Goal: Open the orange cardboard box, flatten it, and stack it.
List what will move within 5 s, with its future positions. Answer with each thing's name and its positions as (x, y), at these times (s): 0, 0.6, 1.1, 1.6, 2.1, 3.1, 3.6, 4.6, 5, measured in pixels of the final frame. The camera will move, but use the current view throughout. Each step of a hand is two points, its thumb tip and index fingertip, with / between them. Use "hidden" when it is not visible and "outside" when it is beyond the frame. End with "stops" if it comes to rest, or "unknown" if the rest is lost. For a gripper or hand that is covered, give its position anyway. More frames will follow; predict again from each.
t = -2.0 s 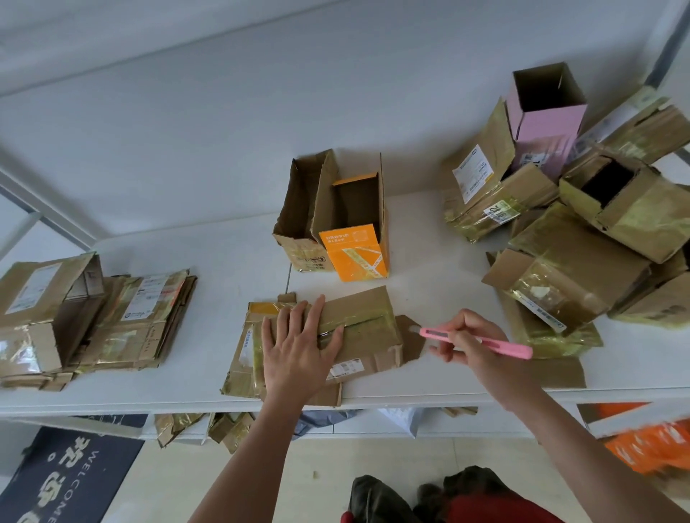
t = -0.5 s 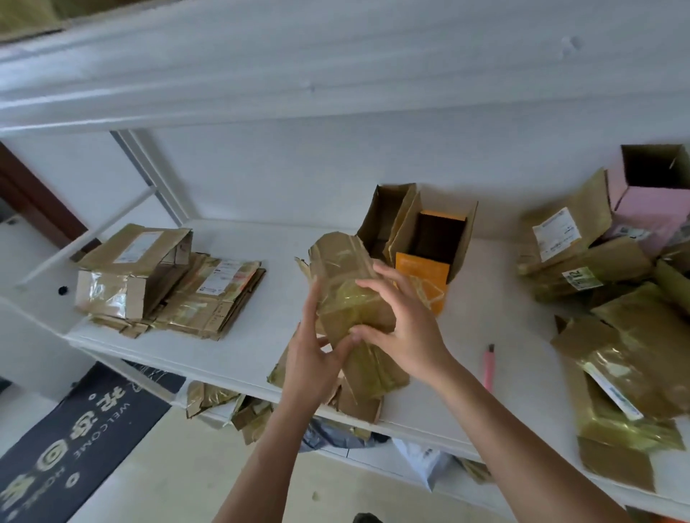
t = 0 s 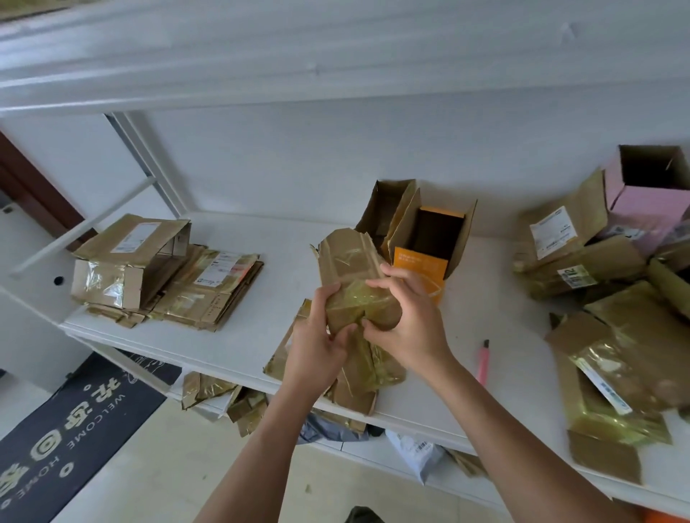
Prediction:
taped brown box with barcode: (358, 304) (351, 305) (342, 294) (349, 287) (352, 286) (335, 296) (318, 307) (359, 329) (369, 326)
left hand: (354, 325)/(341, 287) (337, 310)/(324, 272) (314, 286)/(274, 263) (353, 318)/(343, 306) (335, 325)/(329, 313) (348, 344)/(327, 333) (329, 335)/(276, 295) (333, 323)/(310, 259) (351, 302)/(319, 259)
right hand: (362, 319)/(370, 282) (371, 330)/(372, 265) (368, 345)/(379, 316) (367, 332)/(382, 300) (401, 325)/(393, 317) (360, 333)/(365, 303) (362, 352)/(356, 316) (361, 293)/(352, 271) (377, 293)/(367, 272)

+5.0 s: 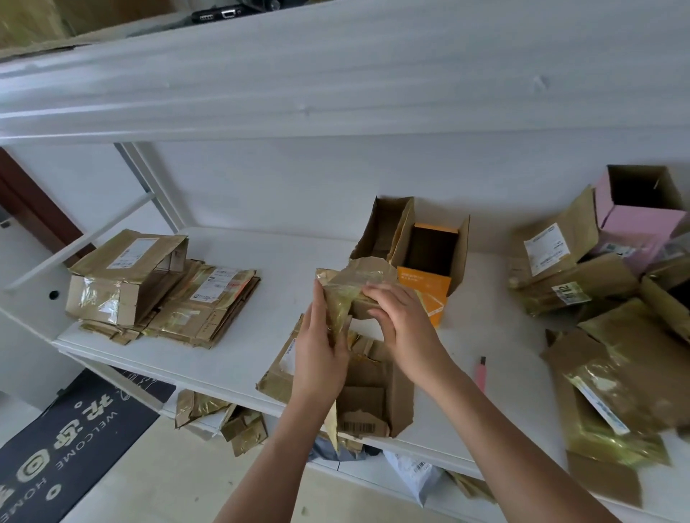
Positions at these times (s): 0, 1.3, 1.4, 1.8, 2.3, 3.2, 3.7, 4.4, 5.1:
taped brown box with barcode: (364, 345) (328, 369) (326, 370) (350, 373) (348, 373) (314, 368) (321, 368) (319, 369) (273, 325)
left hand: (346, 320)/(315, 277) (293, 366)/(251, 319) (291, 380)/(258, 334) (290, 430)/(324, 380) (274, 398)/(267, 407) (270, 398)/(230, 386) (302, 377)/(290, 355) (293, 376)/(269, 361) (223, 349)/(218, 345)
right hand: (372, 312)/(363, 290) (396, 336)/(390, 357) (393, 339)/(383, 351) (435, 386)/(420, 370) (414, 360)/(404, 358) (326, 388)/(329, 355) (321, 382)/(340, 384) (322, 386)/(333, 354) (299, 337)/(319, 301)

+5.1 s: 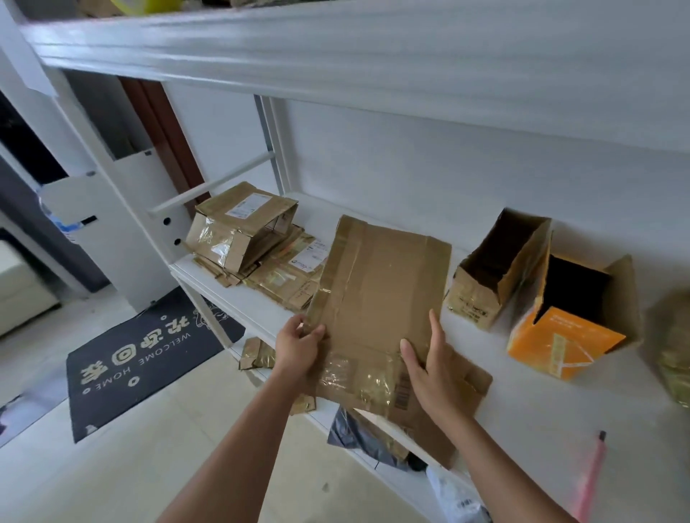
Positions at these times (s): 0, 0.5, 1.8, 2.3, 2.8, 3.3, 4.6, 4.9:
taped brown box with barcode: (375, 318) (267, 246) (242, 230) stops
flattened box with white label and amber tape: (458, 394) (458, 394) (458, 394) (458, 394) (432, 399) (401, 351) (314, 276) (306, 262)
left hand: (321, 325)/(318, 320) (217, 253)/(213, 247) (227, 240)/(223, 227) (241, 229)/(246, 215) (364, 343)/(362, 323) (340, 292)/(355, 287) (268, 278)/(279, 258) (288, 265)/(289, 248)
right hand: (402, 340)/(428, 308) (280, 249)/(305, 228) (239, 238)/(258, 226) (277, 242)/(290, 224) (413, 363)/(442, 341) (403, 326)/(418, 314) (301, 276)/(322, 264) (310, 272)/(327, 256)

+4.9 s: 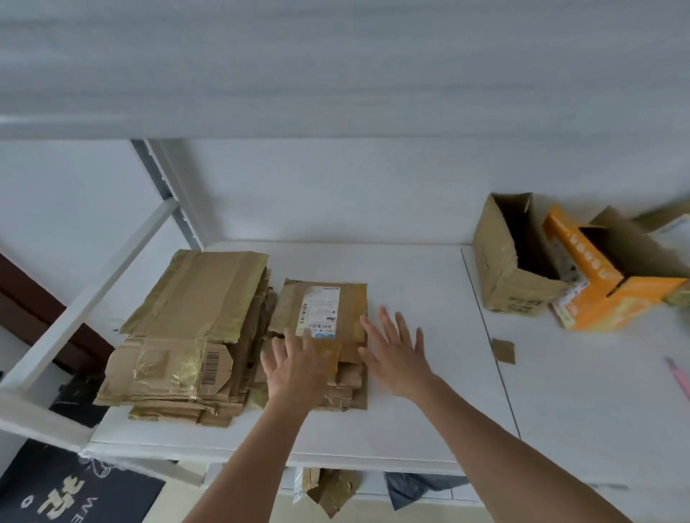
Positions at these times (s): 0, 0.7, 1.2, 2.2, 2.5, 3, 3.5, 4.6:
pink utility knife: (679, 377) (679, 377) (679, 377) (679, 377) outside (660, 377) (661, 313) (592, 331)
long brown box with black print: (515, 254) (523, 276) (497, 284) (585, 397) (579, 395) (582, 397) (589, 390) (594, 397)
left hand: (324, 348)/(303, 324) (513, 330)/(483, 311) (472, 321)/(426, 315) (625, 374)/(543, 322) (617, 365)/(553, 317) (623, 366)/(562, 327) (627, 364)/(566, 328) (611, 366)/(570, 330)
right hand: (361, 345)/(364, 314) (550, 292)/(549, 282) (613, 304)/(600, 311) outside/(683, 395) outside outside (684, 300)/(678, 312) (604, 326)/(614, 330)

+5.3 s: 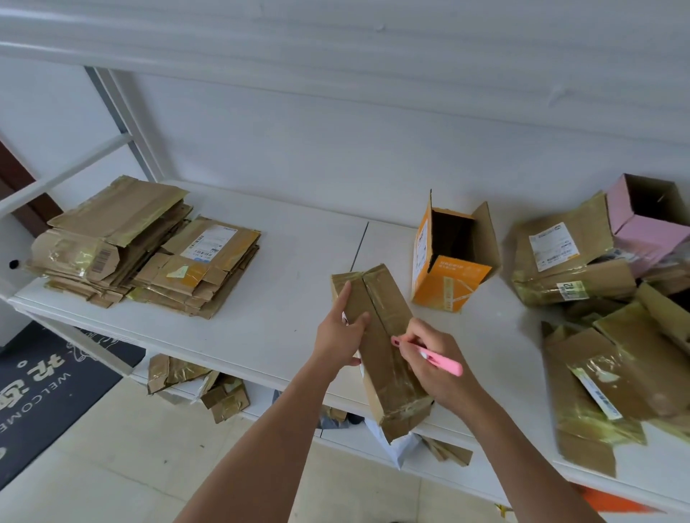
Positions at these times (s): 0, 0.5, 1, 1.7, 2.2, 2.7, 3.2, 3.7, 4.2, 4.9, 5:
pink utility knife: (429, 356) (459, 434) (542, 446) (508, 355) (517, 383) (516, 377) (503, 374) (501, 375) (494, 401) (495, 385) (495, 401)
long brown box with black print: (383, 347) (391, 349) (394, 347) (385, 325) (386, 325) (388, 326) (385, 325) (384, 324) (380, 323) stops
left hand: (365, 312)/(347, 281) (369, 312)/(352, 280) (378, 310)/(349, 261) (432, 352)/(416, 297) (421, 366)/(415, 297) (421, 364)/(415, 296) (421, 364)/(414, 297) (422, 364)/(415, 297) (418, 363)/(412, 295) stops
right hand: (396, 341)/(406, 353) (428, 398)/(440, 421) (504, 411)/(508, 408) (487, 327)/(483, 335) (488, 355)/(486, 367) (491, 354)/(482, 354) (477, 351)/(479, 361) (478, 353)/(479, 362) (469, 377)/(470, 384) (472, 365)/(472, 374) (470, 378)/(470, 384)

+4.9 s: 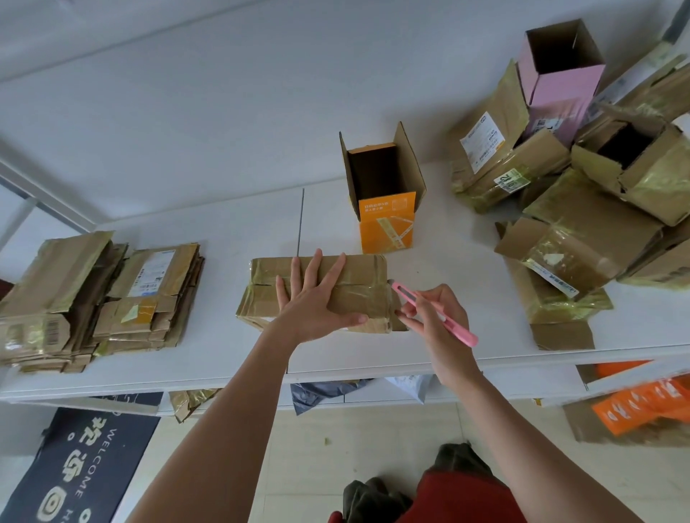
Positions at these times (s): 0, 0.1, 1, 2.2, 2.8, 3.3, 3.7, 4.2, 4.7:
pink utility knife: (433, 313) (437, 328) (407, 315) (396, 292) (433, 268) (454, 301) (447, 295) (466, 335) (459, 328)
long brown box with black print: (316, 293) (315, 293) (276, 320) (328, 298) (336, 300) stops
left hand: (366, 316)/(341, 252) (365, 316)/(342, 251) (295, 289)/(272, 291) (300, 263)/(250, 239) (306, 294)/(254, 271) (366, 297)/(337, 250) (373, 316)/(338, 250) stops
right hand: (415, 299)/(417, 307) (417, 313)/(417, 319) (390, 303)/(394, 307) (384, 278)/(384, 281) (419, 254)/(419, 257) (437, 284)/(436, 291) (433, 278)/(432, 284) (444, 319)/(446, 329) (438, 313)/(441, 323)

